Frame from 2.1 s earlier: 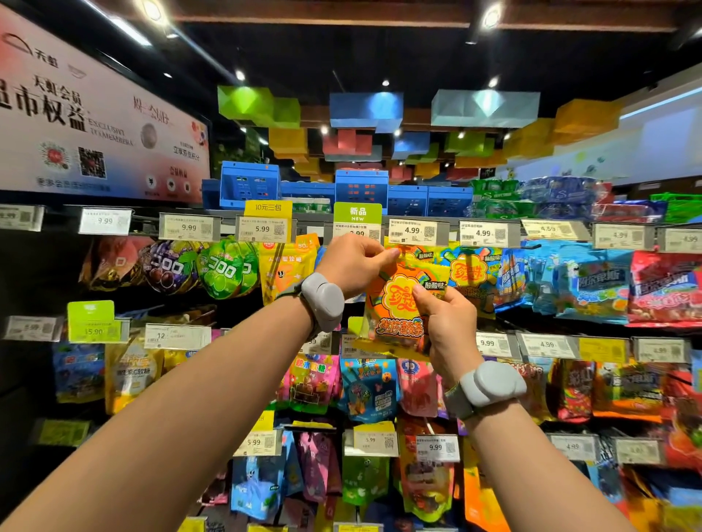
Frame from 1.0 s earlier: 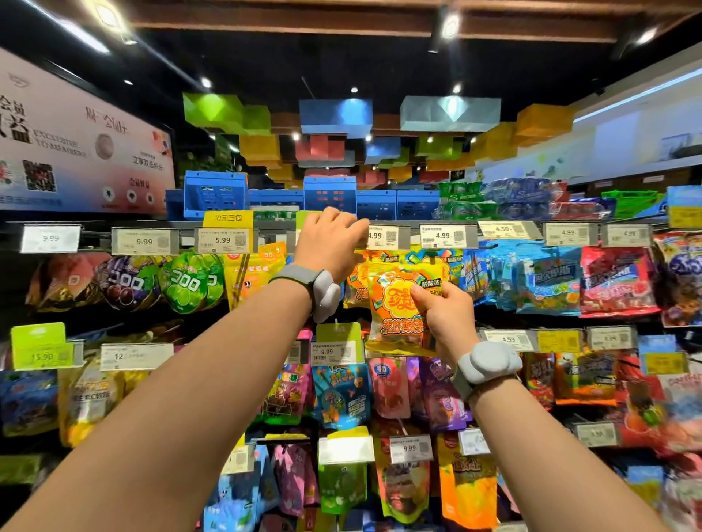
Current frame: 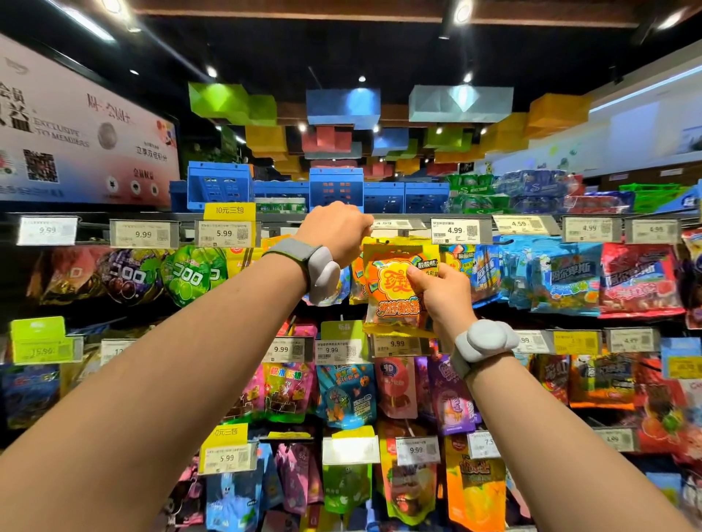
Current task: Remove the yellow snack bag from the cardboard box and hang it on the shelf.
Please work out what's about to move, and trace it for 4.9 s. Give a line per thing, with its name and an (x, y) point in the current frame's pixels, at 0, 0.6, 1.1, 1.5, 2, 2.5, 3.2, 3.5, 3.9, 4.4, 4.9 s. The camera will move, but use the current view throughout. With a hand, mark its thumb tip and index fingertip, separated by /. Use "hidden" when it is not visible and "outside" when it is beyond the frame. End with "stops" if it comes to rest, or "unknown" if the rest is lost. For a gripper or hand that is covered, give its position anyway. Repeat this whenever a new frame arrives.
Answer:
yellow and orange snack bag: (399, 287) (387, 279) (386, 280) (387, 278) (383, 278) stops
left hand: (362, 224)/(359, 233) (358, 226)/(355, 237) (362, 226)/(355, 235) (357, 226)/(354, 235) (359, 226)/(354, 235) (359, 226)/(355, 234) (364, 226)/(357, 234) (359, 242)/(363, 232) (358, 271)/(368, 250) (313, 358)/(316, 357) (225, 507)/(233, 514)
right hand: (407, 269)/(418, 272) (396, 262)/(413, 267) (397, 263)/(402, 274) (404, 262)/(410, 262) (398, 258)/(410, 269) (389, 241)/(401, 261) (397, 264)/(407, 292) (407, 272)/(410, 302) (395, 286)/(394, 320) (332, 380)/(326, 409) (259, 531)/outside

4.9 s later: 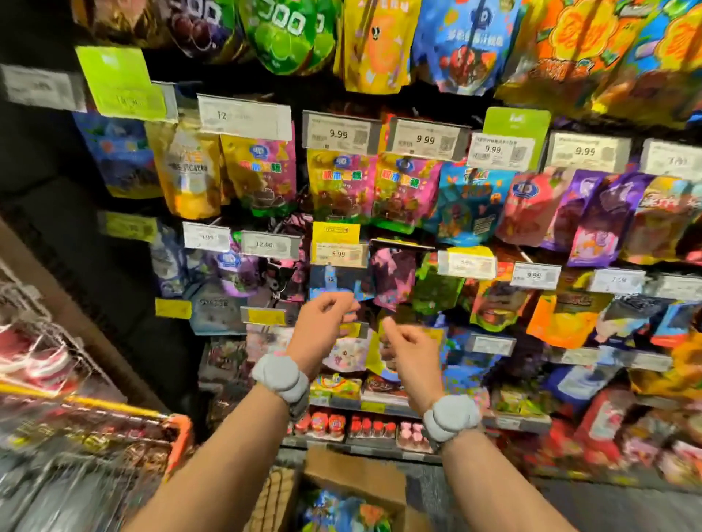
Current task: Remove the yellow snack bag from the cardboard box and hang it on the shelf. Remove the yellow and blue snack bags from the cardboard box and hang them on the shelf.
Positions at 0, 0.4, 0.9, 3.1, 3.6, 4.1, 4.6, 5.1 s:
yellow and orange snack bag: hidden (319, 525) (319, 525) hidden hidden outside outside (347, 524)
blue snack bag: hidden hidden hidden outside outside outside (361, 517) (376, 512)
left hand: (350, 293)/(355, 300) (329, 393)/(332, 401) (331, 479)/(331, 489) unknown
right hand: (383, 316)/(380, 339) (372, 412)/(369, 433) (382, 508)/outside outside (344, 528)/outside outside outside outside/(375, 530)

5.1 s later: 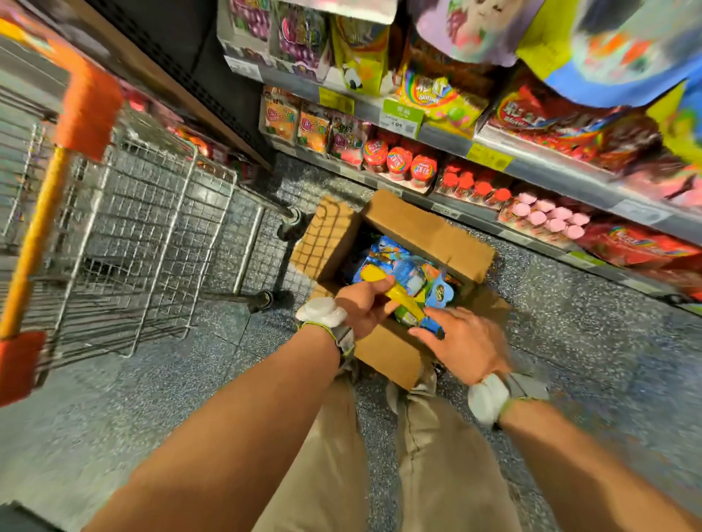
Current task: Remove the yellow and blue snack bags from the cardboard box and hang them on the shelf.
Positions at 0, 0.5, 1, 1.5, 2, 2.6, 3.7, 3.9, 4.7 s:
yellow and orange snack bag: (395, 293) (436, 312) (433, 294) (429, 198) (386, 78) hidden hidden hidden hidden
blue snack bag: (437, 301) (473, 314) (504, 306) hidden hidden hidden hidden hidden hidden
left hand: (396, 283)/(391, 287) (420, 272)/(421, 291) (440, 270)/(425, 246) (482, 53)/(482, 126) outside unknown
right hand: (411, 330)/(428, 316) (463, 327)/(470, 342) (463, 319)/(510, 376) unknown

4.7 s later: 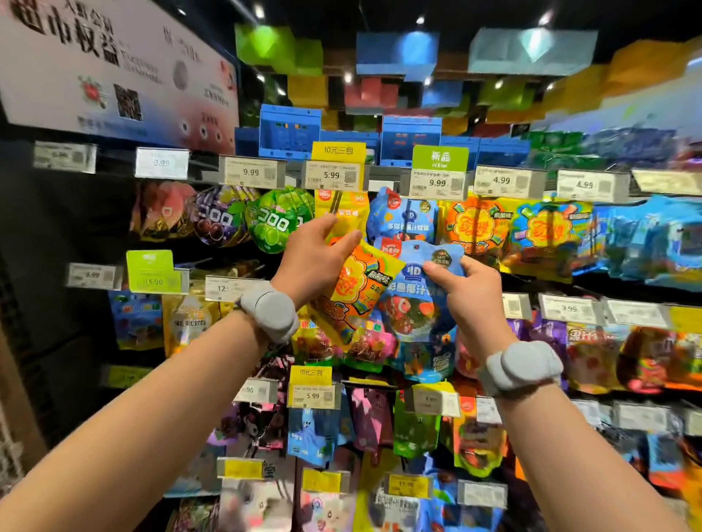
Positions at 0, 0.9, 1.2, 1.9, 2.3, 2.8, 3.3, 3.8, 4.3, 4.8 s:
yellow and orange snack bag: (353, 287) (393, 247) (391, 244) (382, 220) (379, 216) (382, 215) (381, 216) (388, 222) (402, 241) (401, 273)
blue snack bag: (418, 290) (446, 263) (446, 257) (427, 240) (429, 234) (423, 234) (424, 228) (427, 228) (421, 228) (421, 228)
left hand: (360, 230)/(347, 245) (424, 189)/(429, 159) (420, 190)/(421, 169) (425, 160)/(414, 163) (423, 158)/(418, 163) (423, 158)/(412, 168) (421, 159)/(417, 164) (426, 159)/(412, 171) (426, 176)/(413, 182) (418, 214)/(403, 214)
right hand: (427, 265)/(435, 274) (459, 230)/(485, 245) (462, 222)/(467, 232) (441, 214)/(444, 218) (439, 214)/(442, 218) (428, 211)/(439, 207) (431, 213)/(439, 230) (431, 205)/(437, 219) (444, 218)/(436, 228) (426, 240)/(424, 245)

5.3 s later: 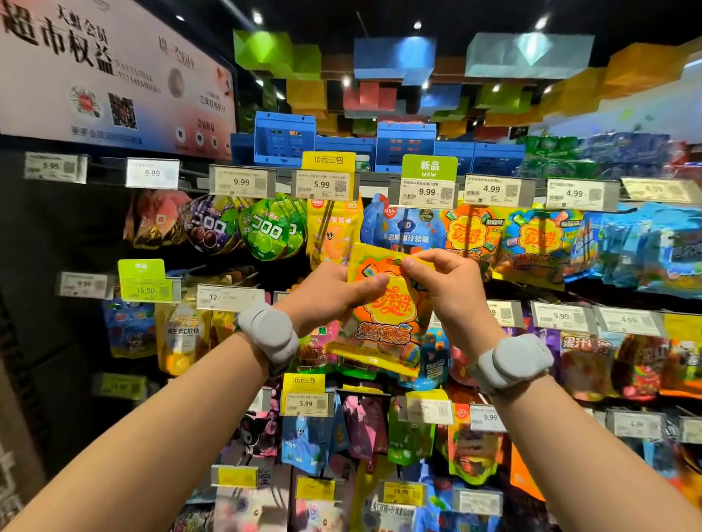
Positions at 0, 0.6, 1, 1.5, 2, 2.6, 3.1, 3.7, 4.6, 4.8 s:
yellow and orange snack bag: (384, 309) (382, 321) (383, 333) (463, 321) (544, 290) (534, 274) (522, 272) (481, 246) (474, 244) (476, 243)
white 4.99 price tag: (493, 191) (493, 191) (493, 191) (493, 191) (493, 191) (493, 191) (503, 189) (504, 191) (517, 184) (517, 184)
left hand: (384, 279)/(382, 296) (380, 327)/(365, 342) (377, 340)/(367, 354) (420, 332)/(413, 345) (485, 254)/(478, 251) (488, 211)/(481, 174) (491, 198)/(476, 188) (496, 181)/(483, 192) (496, 181)/(486, 182) (495, 184)/(485, 183)
right hand: (403, 261)/(405, 264) (397, 272)/(399, 272) (402, 297)/(397, 302) (487, 285)/(479, 286) (575, 255)/(572, 261) (555, 236)/(552, 255) (543, 232)/(540, 260) (508, 214)/(507, 212) (499, 211)/(512, 216) (497, 211)/(510, 216)

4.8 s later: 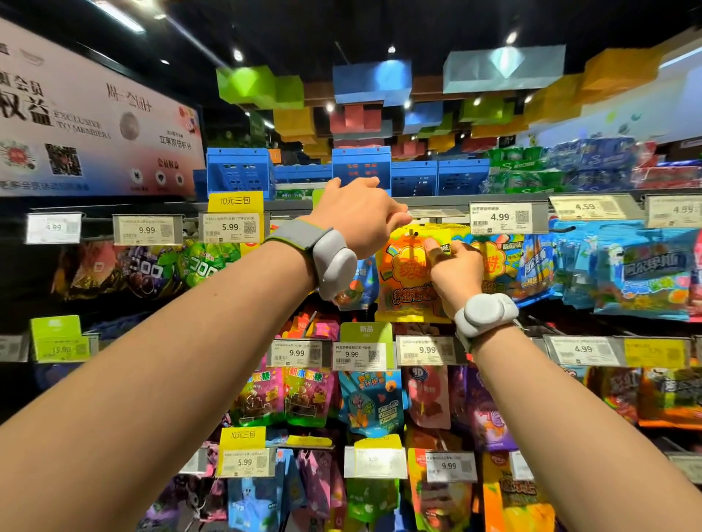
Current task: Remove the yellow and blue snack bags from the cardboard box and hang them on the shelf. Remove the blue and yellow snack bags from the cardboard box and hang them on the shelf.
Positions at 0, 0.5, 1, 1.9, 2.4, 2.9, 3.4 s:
white 4.99 price tag: (431, 213) (420, 220) (407, 222) hidden hidden hidden hidden
left hand: (407, 214)/(405, 212) (404, 227)/(393, 220) (387, 259)/(377, 235) (228, 479)/(236, 488) outside outside outside
right hand: (430, 238)/(451, 241) (449, 256)/(451, 275) (423, 274)/(430, 292) (269, 508)/(258, 531) outside outside outside

